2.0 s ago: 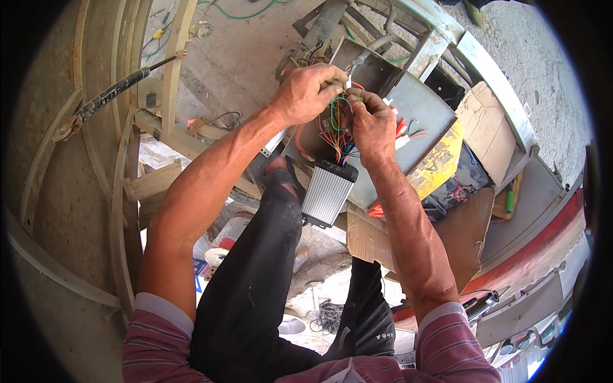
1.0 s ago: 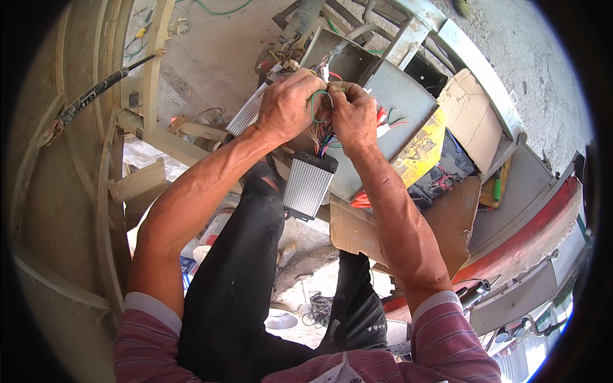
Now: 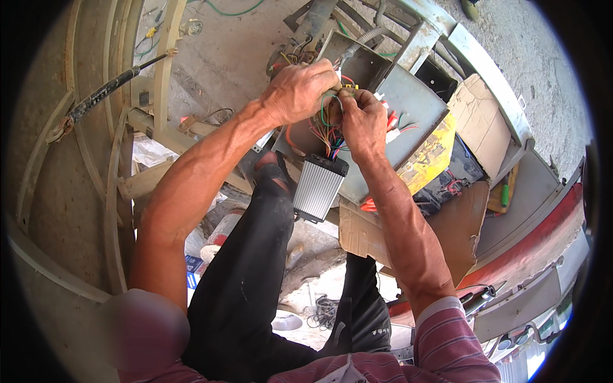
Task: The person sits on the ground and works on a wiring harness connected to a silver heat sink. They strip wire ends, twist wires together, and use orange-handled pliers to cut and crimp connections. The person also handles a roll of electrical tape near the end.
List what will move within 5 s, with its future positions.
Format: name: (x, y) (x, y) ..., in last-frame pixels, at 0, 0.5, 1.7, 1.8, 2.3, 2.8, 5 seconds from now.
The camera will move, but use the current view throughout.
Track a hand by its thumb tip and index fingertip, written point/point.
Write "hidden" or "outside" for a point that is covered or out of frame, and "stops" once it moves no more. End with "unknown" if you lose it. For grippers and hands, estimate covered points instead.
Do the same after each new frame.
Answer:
multicolored wiring harness: (329, 123) (327, 123) (325, 125) (325, 126) (324, 124) (315, 113) (332, 119)
left hand: (327, 94)/(329, 85) (333, 91)/(340, 81) (329, 91)/(332, 84) (330, 89)/(332, 83) (327, 87)/(326, 82) (321, 85)/(319, 83) (322, 82)/(317, 91)
right hand: (343, 92)/(339, 98) (340, 93)/(339, 98) (336, 99)/(338, 98) (336, 100)/(338, 98) (335, 98)/(336, 97) (330, 101)/(331, 101) (387, 141)/(394, 129)

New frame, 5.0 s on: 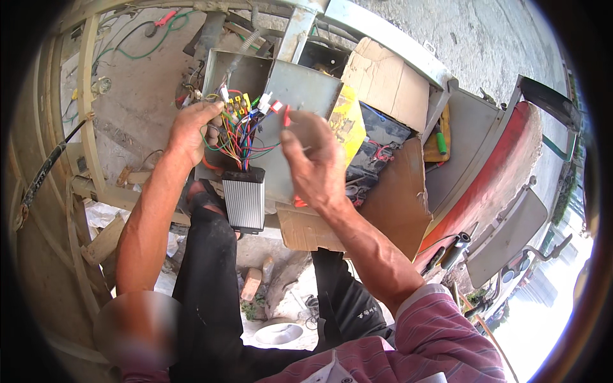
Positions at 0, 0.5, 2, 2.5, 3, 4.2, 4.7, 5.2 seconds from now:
left hand: (218, 102)/(217, 112) (220, 103)/(220, 113) (225, 100)/(233, 106) (215, 99)/(215, 95) (223, 107)/(223, 101) (221, 109)/(225, 103) (222, 105)/(221, 111) (223, 99)/(225, 105)
right hand: (286, 136)/(293, 122) (375, 149)/(385, 140) (235, 105)/(242, 111) (235, 106)/(240, 111) (236, 108)/(242, 113) (234, 117)/(240, 114) stops

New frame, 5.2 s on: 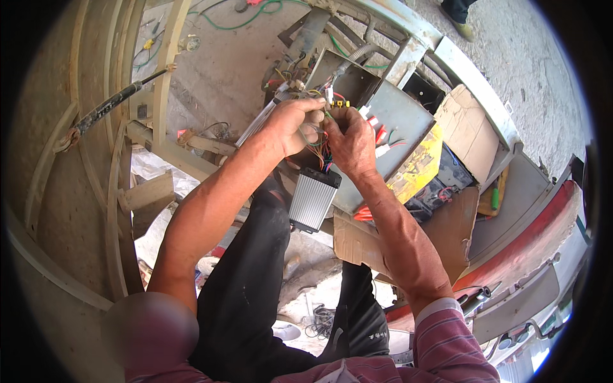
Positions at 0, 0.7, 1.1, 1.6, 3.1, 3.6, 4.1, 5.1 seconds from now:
multicolored wiring harness: (321, 144) (321, 144) (320, 144) (327, 135) (322, 131) (311, 130) (321, 130) (324, 129)
left hand: (323, 98)/(322, 104) (327, 100)/(324, 104) (326, 100)/(323, 105) (310, 98)/(312, 104) (301, 100)/(308, 107) (295, 111)/(300, 115) (302, 130)/(311, 112) (298, 120)/(306, 100)
right hand: (327, 121)/(332, 118) (328, 120)/(330, 117) (328, 119)/(333, 116) (338, 161)/(347, 140) (298, 163)/(302, 133) (307, 146)/(326, 111) (305, 160)/(317, 140) (308, 162)/(317, 143)

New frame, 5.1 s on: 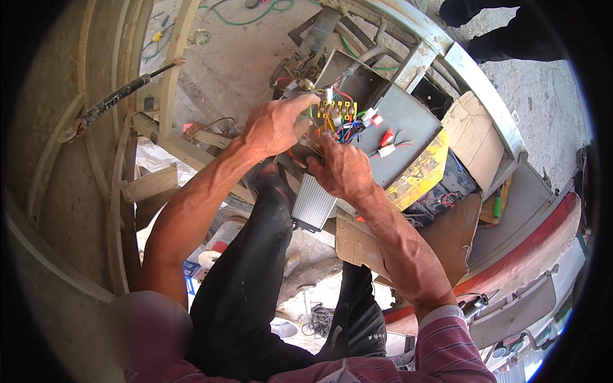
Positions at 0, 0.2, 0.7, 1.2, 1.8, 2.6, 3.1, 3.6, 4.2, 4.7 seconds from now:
multicolored wiring harness: (331, 129) (329, 130) (331, 135) (329, 139) (331, 140) (327, 141) (332, 135) stops
roll of black electrical tape: hidden hidden hidden (412, 224) (409, 222) (407, 221) (415, 227) (372, 208) (375, 186) (374, 197)
left hand: (306, 119)/(315, 100) (298, 110)/(298, 100) (309, 108)/(303, 111) (313, 106)/(311, 114) (326, 102)/(324, 112) (297, 100)/(301, 105) (266, 95)/(272, 85) (349, 227)/(377, 200) (346, 191)/(345, 181) (345, 198)/(349, 194)
right hand: (314, 161)/(323, 143) (314, 161)/(322, 143) (317, 169)/(315, 152) (311, 182)/(313, 158) (385, 229)/(390, 220) (400, 218)/(403, 221) (406, 236)/(405, 234) (402, 209)/(384, 213) (398, 205)/(376, 196) (385, 198)/(367, 203)

